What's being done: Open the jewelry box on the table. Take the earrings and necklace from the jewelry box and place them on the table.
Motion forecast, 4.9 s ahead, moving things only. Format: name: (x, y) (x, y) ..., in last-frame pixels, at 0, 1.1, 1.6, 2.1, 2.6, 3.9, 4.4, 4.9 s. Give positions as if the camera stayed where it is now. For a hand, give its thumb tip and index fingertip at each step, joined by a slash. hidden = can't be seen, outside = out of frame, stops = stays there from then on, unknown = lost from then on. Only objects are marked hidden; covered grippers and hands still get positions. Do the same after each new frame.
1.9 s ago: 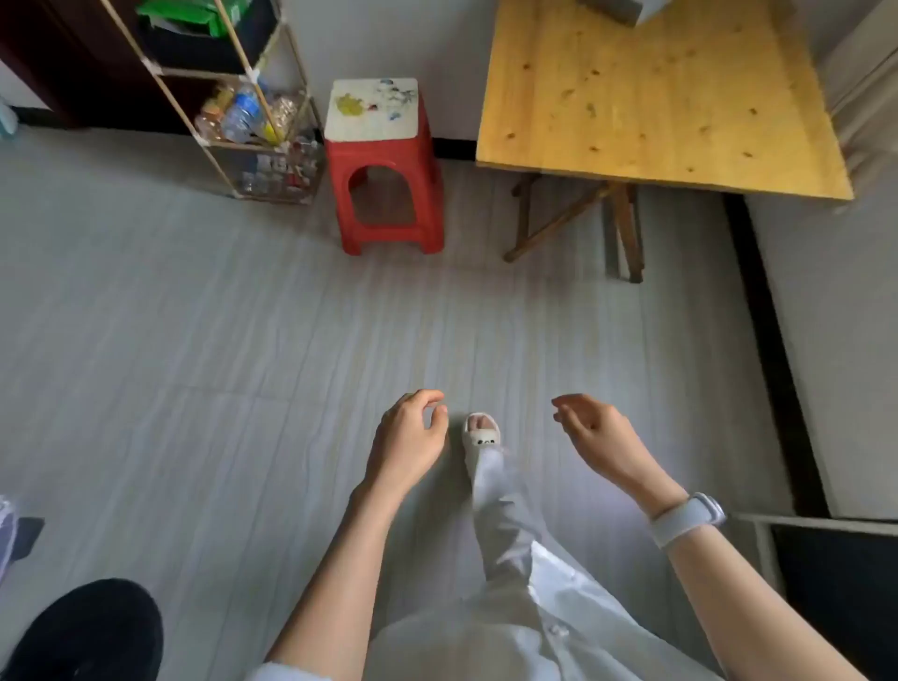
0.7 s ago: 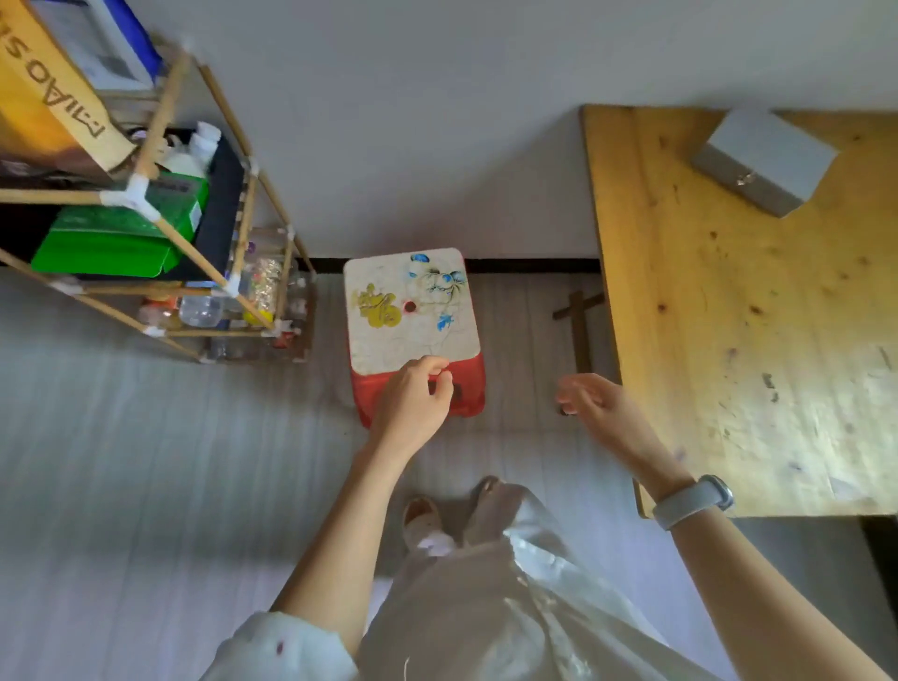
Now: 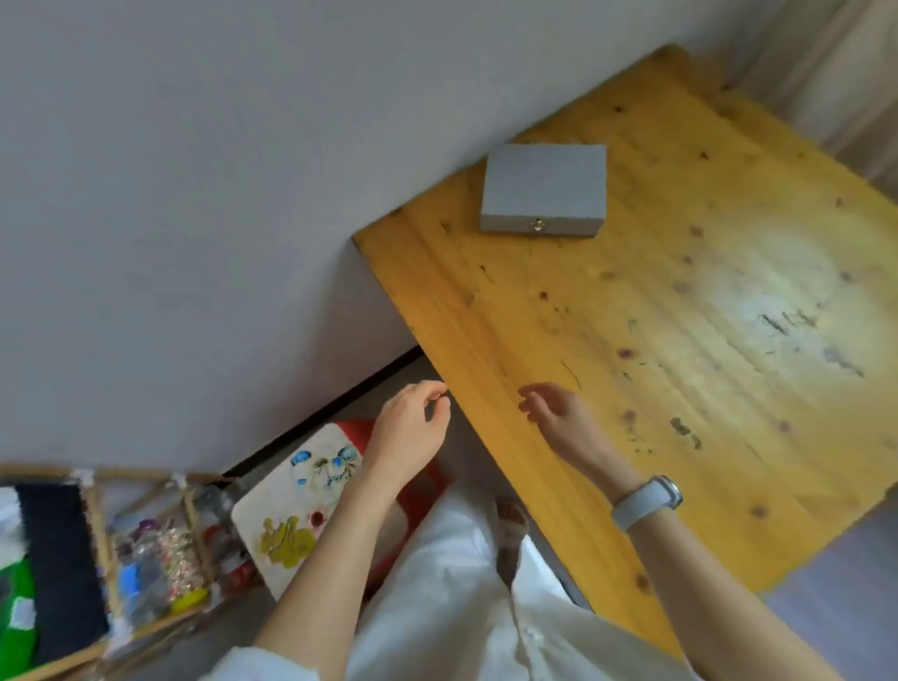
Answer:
gray jewelry box: (544, 188) (548, 197) (549, 185) (544, 165) (552, 166) (545, 167) stops
blue feather earring: hidden hidden hidden hidden hidden (542, 83) (563, 132) (569, 159)
left hand: (443, 394)/(447, 380) (512, 224)/(520, 182) (508, 184)/(504, 175) (519, 68)/(518, 57) (541, 81)/(529, 29) (518, 81)/(529, 33) (540, 109)/(550, 103) (549, 122)/(553, 121)
right hand: (529, 388)/(516, 389) (547, 215)/(544, 227) (603, 187)/(609, 185) (612, 133)/(634, 127) (614, 126)/(658, 99) (561, 58)/(561, 60) (587, 116)/(579, 119) (592, 137)/(583, 140)

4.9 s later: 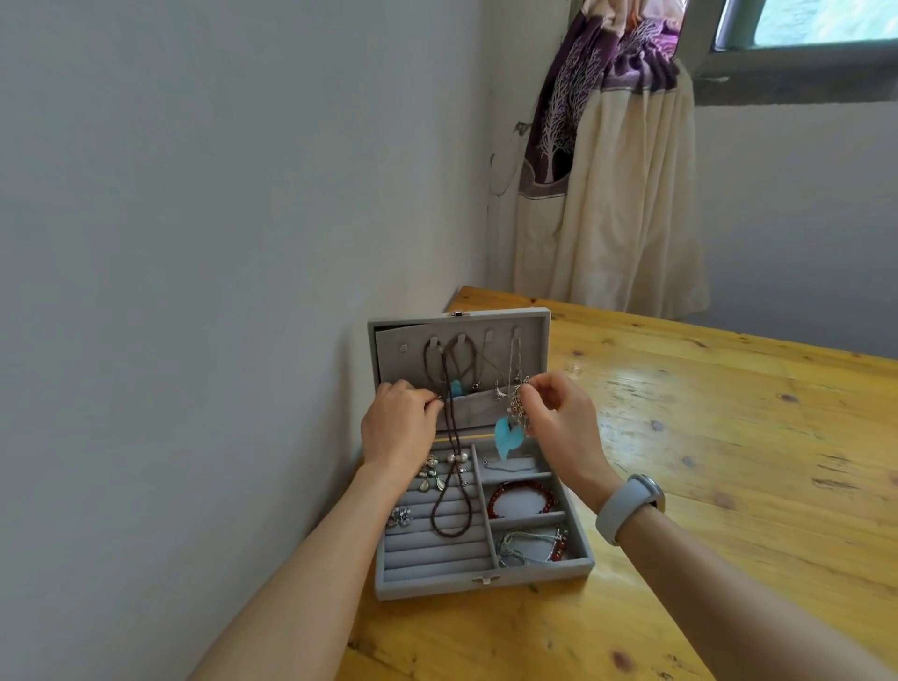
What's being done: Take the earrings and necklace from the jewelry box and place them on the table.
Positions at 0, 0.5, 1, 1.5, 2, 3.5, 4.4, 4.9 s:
blue feather earring: (511, 424) (540, 427) (666, 638) outside (724, 633) (710, 637) (729, 639) (740, 641)
blue feather earring: hidden (412, 400) outside outside (669, 679) (694, 640) (700, 639) (703, 639)
dark red beaded necklace: (450, 447) (450, 447) (450, 447) (450, 447) (450, 447) (450, 447) (451, 444) (431, 360)
left hand: (438, 391)/(436, 387) (399, 358)/(401, 342) (602, 625)/(626, 640) (699, 627)/(704, 624) (700, 555)/(698, 538) (704, 599)/(706, 547) (389, 359)/(401, 320) (397, 331)/(405, 285)
right hand: (522, 385)/(520, 394) (551, 382)/(540, 374) (727, 621)/(683, 587) (755, 638)/(720, 622) (743, 578)/(716, 531) (759, 615)/(725, 558) (440, 352)/(448, 359) (443, 256)/(437, 261)

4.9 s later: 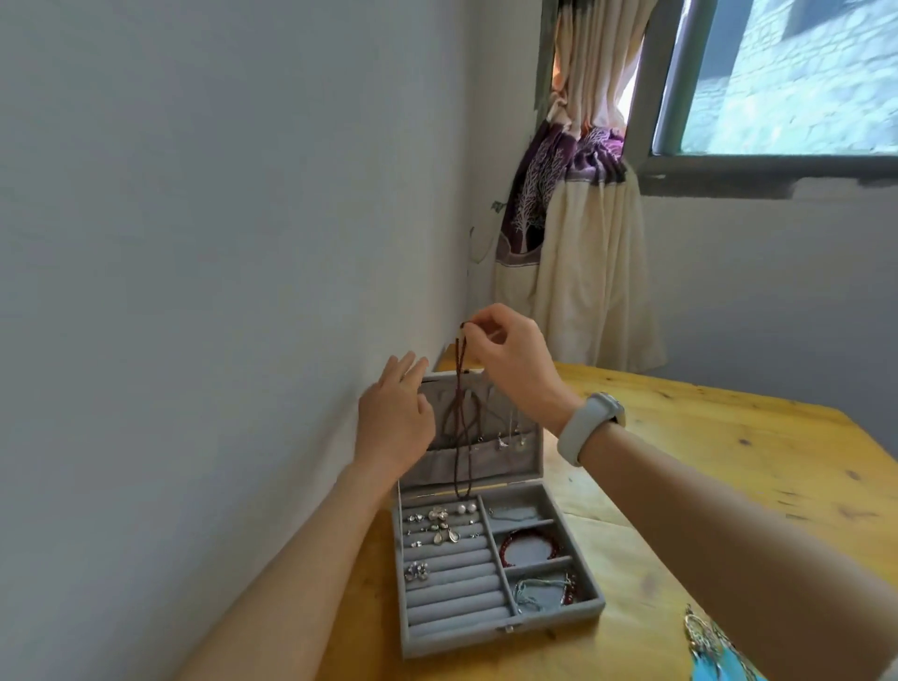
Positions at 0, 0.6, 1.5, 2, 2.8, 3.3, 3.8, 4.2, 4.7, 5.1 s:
dark red beaded necklace: (462, 414) outside outside outside outside stops
brown cord necklace with white pendant: (464, 417) (464, 417) (464, 417) (464, 417) (464, 417) (464, 417) (461, 410) (478, 346) (690, 525) outside
left hand: (417, 388)/(422, 346) outside outside outside outside (439, 412)/(435, 364) (420, 433)/(416, 384) (428, 404)/(420, 356) (645, 539)/(689, 546) outside
right hand: (466, 323)/(462, 328) (874, 526)/(862, 533) (834, 628)/(797, 586) (805, 626)/(773, 575) (763, 585)/(731, 558) (518, 412)/(504, 398) (476, 392)/(484, 399) (489, 324)/(489, 326) (688, 466)/(684, 470) outside

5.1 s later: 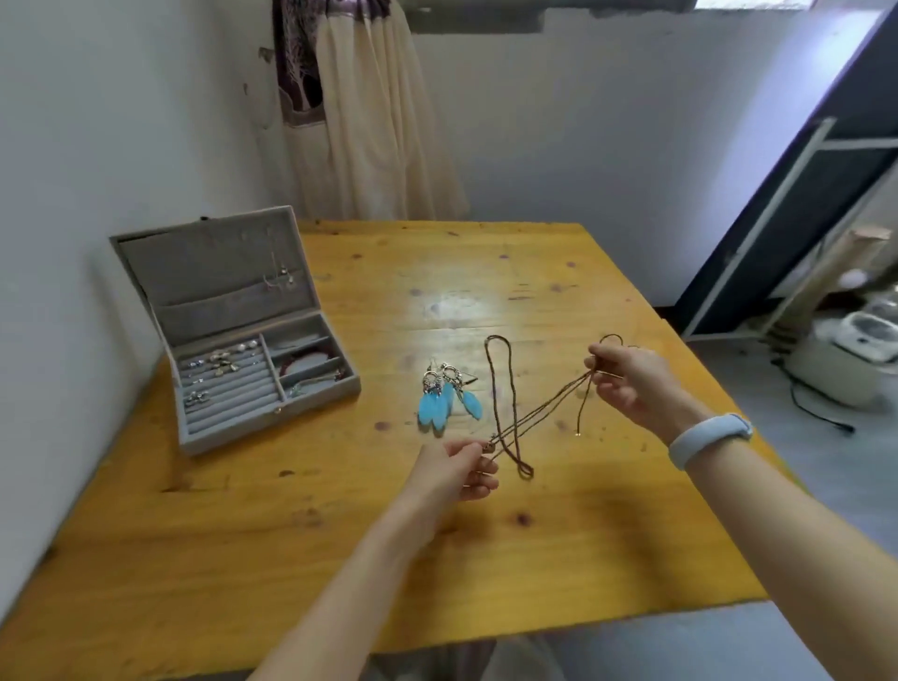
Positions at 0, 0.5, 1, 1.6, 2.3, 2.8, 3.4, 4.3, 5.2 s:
brown cord necklace with white pendant: (547, 404) (585, 393) (566, 397) (558, 373) stops
thin chain with fishtail pendant: (267, 271) (267, 271) (267, 271) (267, 271) (272, 271) (264, 243) (261, 199) (429, 466) (433, 513)
left hand: (475, 450)/(492, 447) (559, 449)/(563, 461) (561, 456)/(560, 454) (506, 406)/(504, 399) (206, 241)/(199, 204) (210, 259)/(199, 212) (247, 222)/(256, 191) (379, 477)/(383, 486) (375, 430)/(372, 411)
right hand: (588, 350)/(588, 354) (614, 323)/(607, 322) (564, 372)/(557, 346) (518, 333)/(510, 325) (261, 236)/(261, 234) (245, 211)/(245, 217) (228, 143)/(224, 144) (478, 458)/(470, 464) (380, 471)/(367, 466)

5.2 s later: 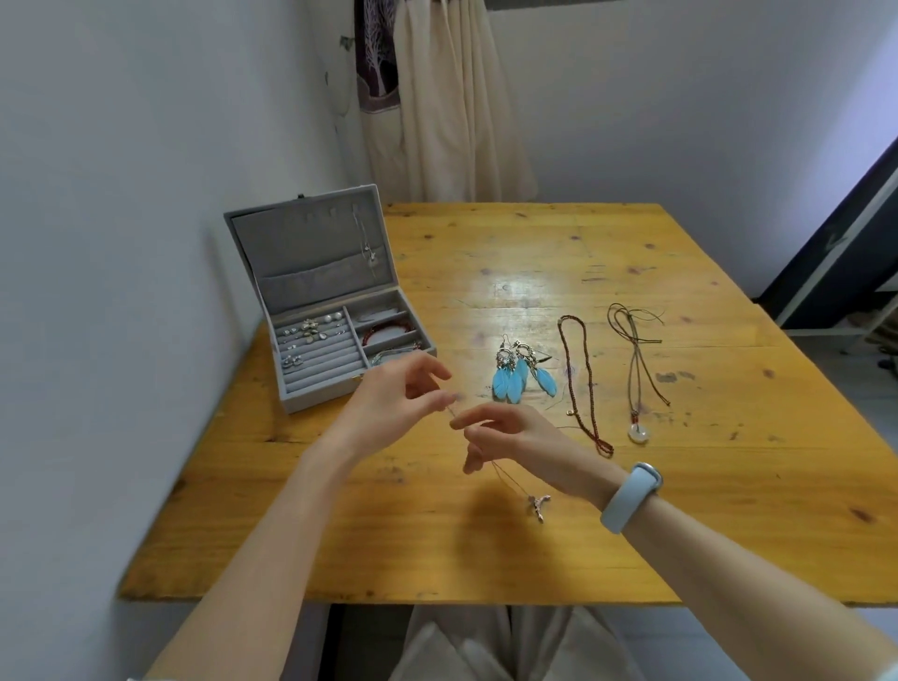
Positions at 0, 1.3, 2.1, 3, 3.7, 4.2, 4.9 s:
thin chain with fishtail pendant: (508, 477) (742, 383) (710, 375) hidden hidden hidden (706, 375)
thin chain with round pendant: (365, 239) (365, 239) (365, 239) (365, 239) (360, 192) (363, 121) (619, 424)
left hand: (458, 392)/(455, 374) (728, 415)/(728, 421) (718, 420)/(706, 400) (335, 231)/(328, 195) (308, 229)/(291, 177) (333, 177)/(341, 155) (558, 392)/(553, 405)
right hand: (462, 431)/(448, 426) (757, 309)/(748, 312) (697, 337)/(679, 316) (412, 237)/(401, 235) (358, 171)/(358, 178) (339, 94)/(332, 98) (667, 442)/(667, 452)

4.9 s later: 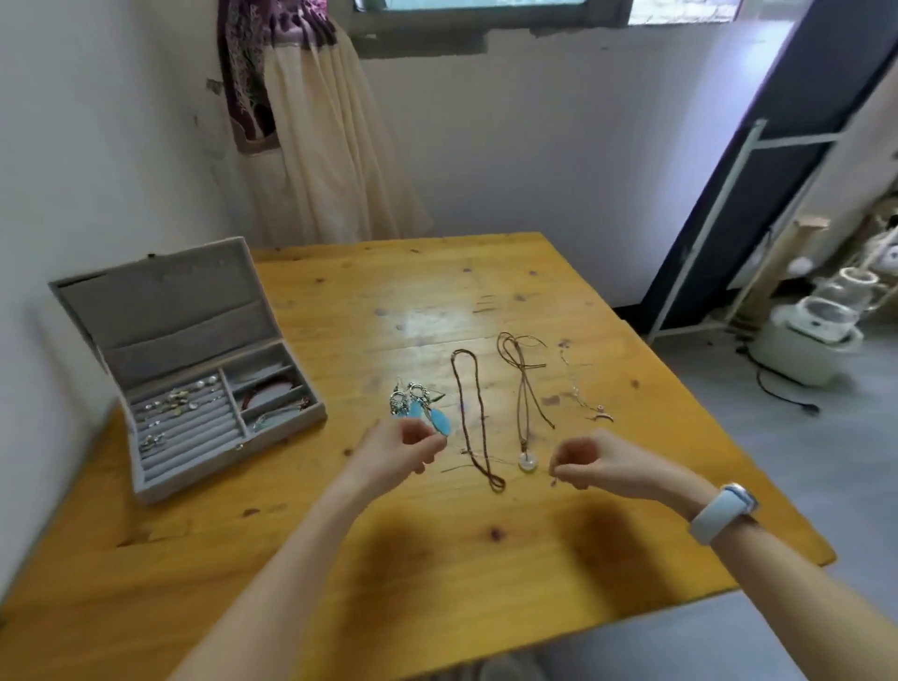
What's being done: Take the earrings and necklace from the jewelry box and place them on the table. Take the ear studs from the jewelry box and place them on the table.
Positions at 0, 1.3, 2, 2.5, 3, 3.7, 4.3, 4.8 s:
thin chain with round pendant: (505, 461) (623, 360) hidden hidden hidden hidden hidden hidden
small silver ear stud: hidden hidden hidden hidden (154, 410) (127, 444) (178, 489) (223, 528)
small silver ear stud: hidden hidden hidden hidden hidden (160, 425) (232, 487) (252, 508)
left hand: (445, 438)/(441, 452) (569, 324)/(573, 305) (185, 430)/(195, 415) (141, 414)/(155, 385) (141, 408)/(153, 390) (127, 443)/(123, 435) (225, 529)/(231, 516) (223, 525)/(234, 503)
right hand: (551, 471)/(552, 481) (639, 396)/(633, 387) (284, 422)/(272, 415) (244, 439)/(248, 448) (219, 407)/(221, 417) (161, 418)/(156, 412) (236, 489)/(226, 485) (256, 507)/(249, 500)

